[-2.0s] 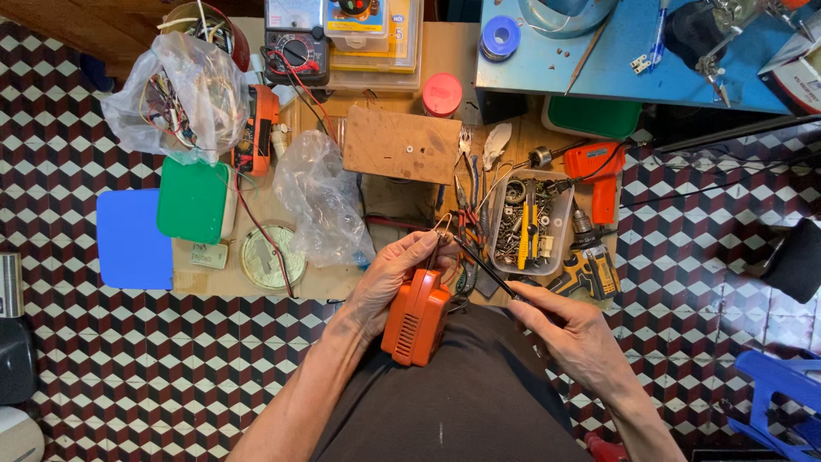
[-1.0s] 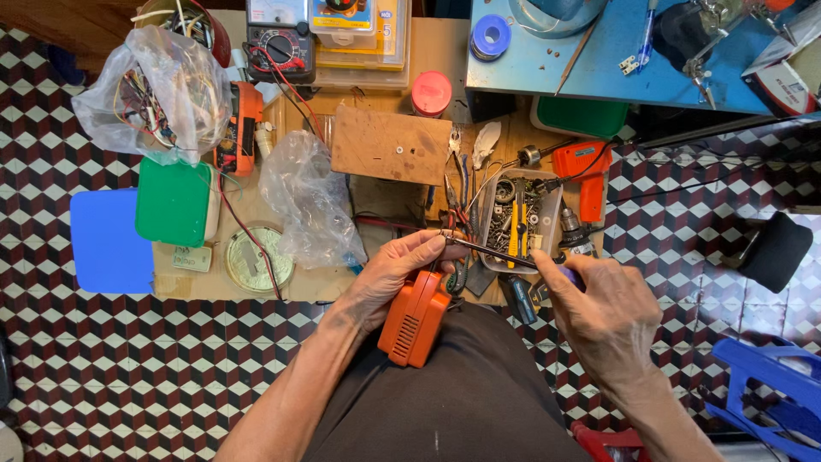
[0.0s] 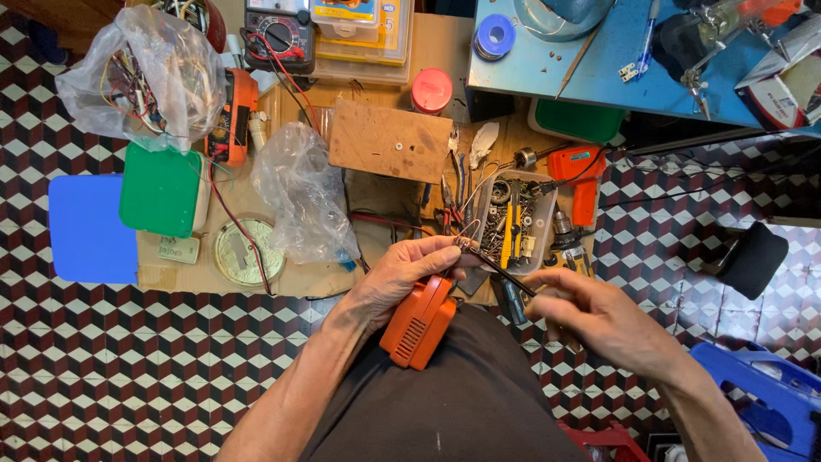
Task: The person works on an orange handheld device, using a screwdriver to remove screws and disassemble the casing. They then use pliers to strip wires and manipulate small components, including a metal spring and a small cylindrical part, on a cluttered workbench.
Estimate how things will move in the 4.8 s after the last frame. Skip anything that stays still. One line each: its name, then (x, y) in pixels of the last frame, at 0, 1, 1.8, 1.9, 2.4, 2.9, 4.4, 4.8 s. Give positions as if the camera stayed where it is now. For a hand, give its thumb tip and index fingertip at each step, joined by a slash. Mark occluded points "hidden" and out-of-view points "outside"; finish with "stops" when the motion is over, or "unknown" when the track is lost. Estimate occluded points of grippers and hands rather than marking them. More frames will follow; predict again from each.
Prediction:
right hand: (542, 304)/(529, 289) (521, 286)/(508, 288) (515, 287)/(512, 283) (515, 286)/(507, 290) (508, 286)/(510, 282) (509, 263)/(507, 287) (499, 275)/(499, 279) (499, 276)/(488, 270)

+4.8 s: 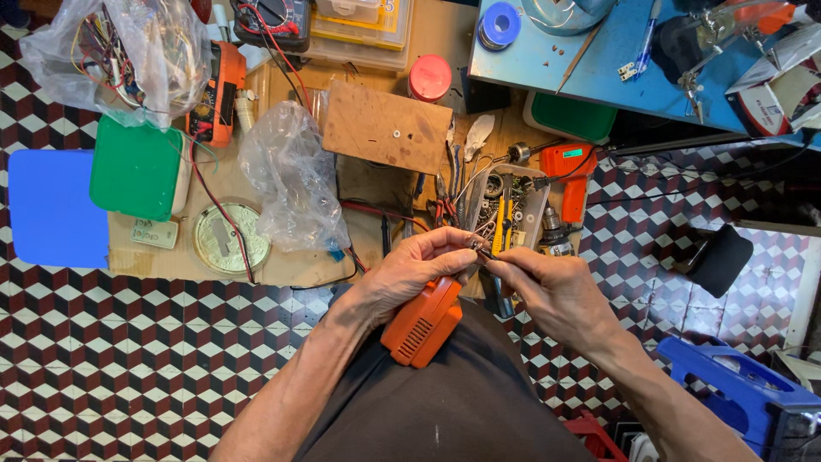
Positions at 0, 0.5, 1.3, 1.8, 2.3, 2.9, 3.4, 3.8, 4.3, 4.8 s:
orange soldering gun: (422, 322) (423, 323) (425, 318) (427, 319) (428, 324) (426, 319) (421, 287) (421, 292) (411, 289) (412, 289)
purple-handled screwdriver: (544, 285) (543, 289) (545, 279) (560, 290) (554, 289) (528, 322) (537, 313) (533, 306) (514, 287) (513, 287)
bent copper wire soldering tip: (482, 231) (480, 232) (477, 225) (478, 224) (479, 231) (467, 227) (458, 226) (463, 228) (451, 224) (452, 223)
left hand: (466, 255)/(480, 248) (467, 257)/(481, 249) (464, 247)/(475, 246) (464, 247)/(475, 239) (464, 252)/(473, 248) (452, 245)/(464, 248) (451, 227)/(454, 237) (451, 239)/(459, 241) (441, 236)/(451, 241) (440, 233)/(452, 243)
right hand: (501, 274)/(489, 267) (502, 266)/(490, 282) (493, 264)/(480, 260) (489, 263)/(492, 254) (491, 264)/(495, 259) (523, 294)/(510, 282) (548, 334)/(548, 323) (557, 322)/(560, 316) (541, 299)/(540, 295) (541, 300)/(539, 297)

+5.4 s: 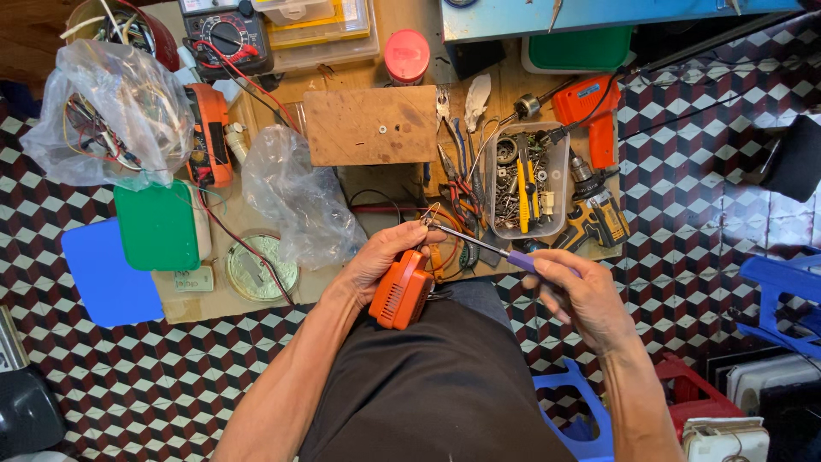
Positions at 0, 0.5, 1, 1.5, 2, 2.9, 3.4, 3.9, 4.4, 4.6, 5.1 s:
orange soldering gun: (402, 290) (401, 293) (401, 293) (400, 292) (399, 291) (402, 291) (394, 274) (387, 245) (364, 237) stops
purple-handled screwdriver: (511, 257) (504, 264) (508, 254) (503, 255) (501, 255) hidden hidden (519, 278) (456, 241) (456, 233) (455, 214)
bent copper wire soldering tip: (431, 212) (430, 216) (434, 216) (430, 215) (428, 214) (425, 215) (438, 216) (405, 200) (363, 179) (344, 169) (349, 143)
small metal screw: hidden hidden hidden hidden hidden hidden hidden (521, 215) (423, 170) (398, 148) (393, 136)
left hand: (420, 230)/(431, 232) (423, 233)/(434, 235) (425, 232)/(437, 235) (419, 232)/(430, 231) (417, 231)/(427, 229) (421, 225)/(430, 231) (434, 223)/(438, 229) (408, 203)/(405, 197) (417, 237)/(412, 226) (340, 179)/(331, 175) (345, 156)/(326, 135)
right hand: (543, 263)/(530, 260) (491, 269)/(497, 248) (469, 250)/(482, 239) (454, 243)/(464, 236) (447, 240)/(458, 236) (433, 232)/(431, 223) (464, 216)/(463, 214) (541, 223)/(533, 213) (424, 174)/(426, 166) (397, 156)/(403, 147) (425, 148)/(426, 147)

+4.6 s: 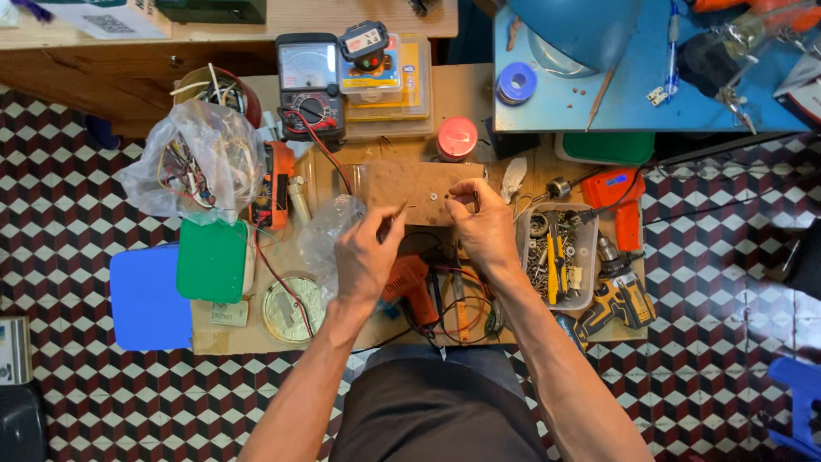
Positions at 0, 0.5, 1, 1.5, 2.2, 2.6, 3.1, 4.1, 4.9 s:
purple-handled screwdriver: (496, 275) (497, 258) (512, 330) (491, 294) (468, 252) stops
bent copper wire soldering tip: (400, 209) (405, 187) (398, 163) stops
yellow utility knife: (552, 267) (552, 267) (552, 267) (574, 254) (623, 264) (619, 242) (619, 242) hidden hidden
left hand: (401, 218)/(394, 214) (404, 199)/(390, 179) (403, 226)/(401, 218) (534, 261)/(520, 258) (543, 263)/(563, 248) (549, 263)/(553, 239) (539, 257)/(523, 234) (538, 259)/(519, 262) (539, 259)/(519, 261)
right hand: (451, 202)/(456, 195) (476, 197)/(475, 196) (498, 296)/(498, 311) (567, 282)/(571, 278) (605, 287)/(623, 285) (590, 263)/(591, 259) (568, 254)/(573, 246) (566, 248)/(569, 245) (561, 244)/(560, 250)

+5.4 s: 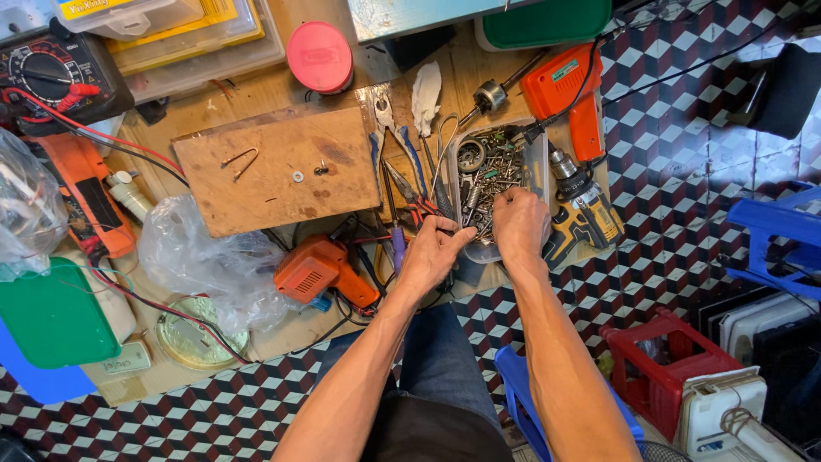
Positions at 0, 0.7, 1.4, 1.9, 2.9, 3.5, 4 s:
small metal screw: (321, 169) (321, 169) (321, 169) (321, 169) hidden (348, 137) (372, 52)
small screw with washer: hidden (504, 204) (517, 207) (505, 232) (341, 207) (353, 187) (373, 100)
left hand: (475, 231)/(453, 231) (474, 231)/(449, 227) (505, 225)/(509, 208) (491, 245)/(504, 232) (298, 203)/(287, 198) (315, 203)/(320, 167) (336, 126)/(347, 81)
right hand: (501, 195)/(503, 197) (511, 197)/(512, 200) (525, 220)/(519, 220) (523, 227)/(513, 222) (369, 218)/(359, 201) (384, 208)/(393, 164) (400, 125)/(418, 71)

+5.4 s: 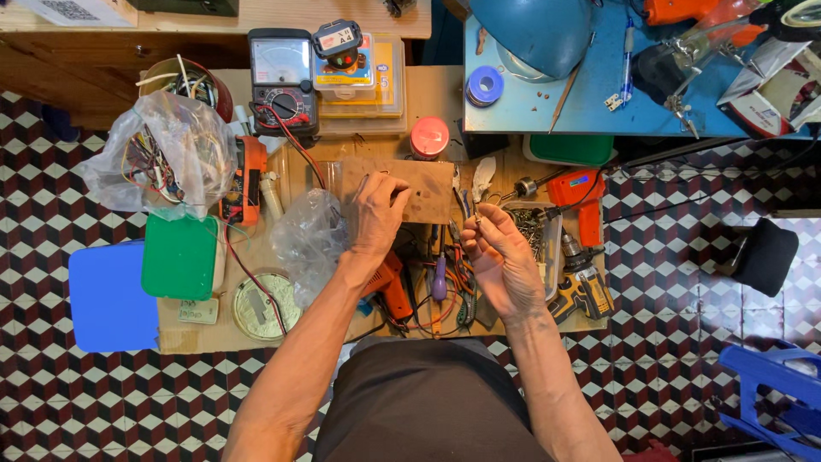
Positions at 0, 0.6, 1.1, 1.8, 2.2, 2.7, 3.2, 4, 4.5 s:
small screw with washer: (477, 216) (465, 218) (455, 219) (454, 218) (457, 220) (461, 220) (464, 220) (445, 291) hidden
left hand: (407, 192)/(402, 188) (453, 229)/(457, 213) (447, 225)/(451, 218) (445, 226)/(454, 219) (449, 230)/(456, 219) (451, 231)/(459, 219) (452, 232)/(460, 221) (437, 295)/(436, 291) (405, 275)/(403, 270)
right hand: (490, 225)/(485, 210) (491, 229)/(478, 213) (470, 238)/(460, 216) (461, 228)/(461, 219) (467, 226)/(463, 220) (471, 226)/(466, 221) (472, 227)/(467, 221) (451, 296)/(445, 297) (472, 297)/(470, 297)

